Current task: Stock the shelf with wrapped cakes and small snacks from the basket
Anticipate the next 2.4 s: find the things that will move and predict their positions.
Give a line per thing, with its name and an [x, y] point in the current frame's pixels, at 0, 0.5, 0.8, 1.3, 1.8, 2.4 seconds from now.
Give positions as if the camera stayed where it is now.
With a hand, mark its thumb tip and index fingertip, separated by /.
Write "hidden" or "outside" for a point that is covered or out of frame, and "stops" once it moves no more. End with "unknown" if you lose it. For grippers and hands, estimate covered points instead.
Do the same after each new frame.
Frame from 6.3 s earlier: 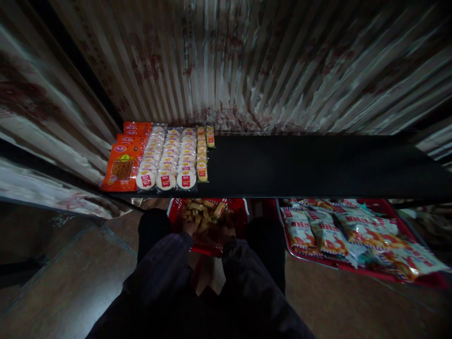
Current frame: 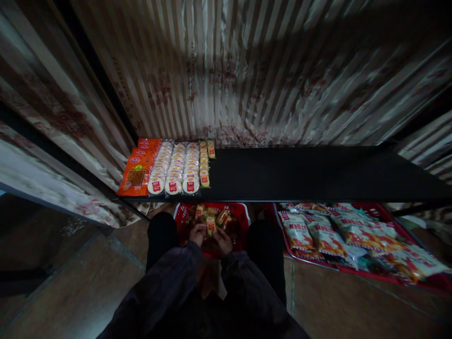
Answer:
small yellow wrapped snack: [210, 226] [215, 222] [219, 217] [223, 198] [223, 184] [223, 172]
left hand: [208, 230]/[207, 228] [211, 232]/[211, 227] [214, 225]/[216, 222] [217, 210]/[220, 204] [218, 196]/[222, 190] [224, 183]/[222, 176]

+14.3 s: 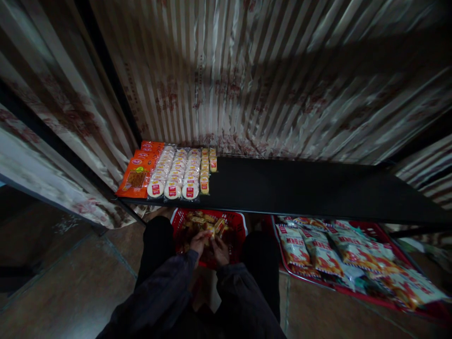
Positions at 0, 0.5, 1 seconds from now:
small yellow wrapped snack: [210, 232] [213, 230] [217, 219]
left hand: [207, 239]/[210, 235] [206, 237]/[210, 229] [209, 229]/[213, 221]

